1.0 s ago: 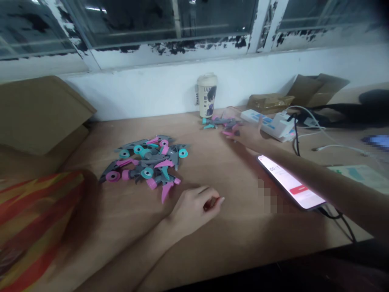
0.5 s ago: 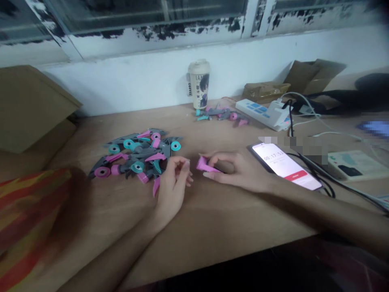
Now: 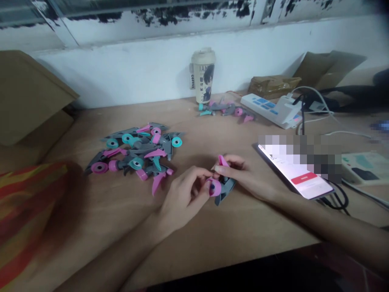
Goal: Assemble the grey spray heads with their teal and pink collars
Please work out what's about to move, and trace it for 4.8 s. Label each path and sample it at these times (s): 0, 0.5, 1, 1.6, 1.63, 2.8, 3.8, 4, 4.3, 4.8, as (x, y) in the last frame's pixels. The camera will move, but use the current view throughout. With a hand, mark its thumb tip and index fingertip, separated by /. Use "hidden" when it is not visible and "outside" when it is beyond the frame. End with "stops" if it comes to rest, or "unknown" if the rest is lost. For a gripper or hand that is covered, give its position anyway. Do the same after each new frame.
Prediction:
grey spray head with pink collar and trigger: (223, 184) (230, 193) (229, 193) (228, 186) (227, 186) (226, 179) (218, 180) stops
small white gasket ring: hidden hidden hidden hidden hidden (200, 166) (213, 180) stops
left hand: (208, 184)/(212, 181) (218, 199)/(219, 198) (212, 195)/(215, 197) (208, 190)/(213, 193) (207, 189)/(212, 192) (195, 167)/(196, 174) (207, 181)/(204, 184) (208, 183)/(211, 181) (209, 183)/(211, 183) (211, 183)/(211, 181)
right hand: (217, 172)/(215, 176) (215, 170)/(211, 176) (214, 172)/(217, 181) (217, 166)/(219, 173) (217, 165)/(220, 173) (219, 192)/(217, 173) (213, 191)/(210, 174) stops

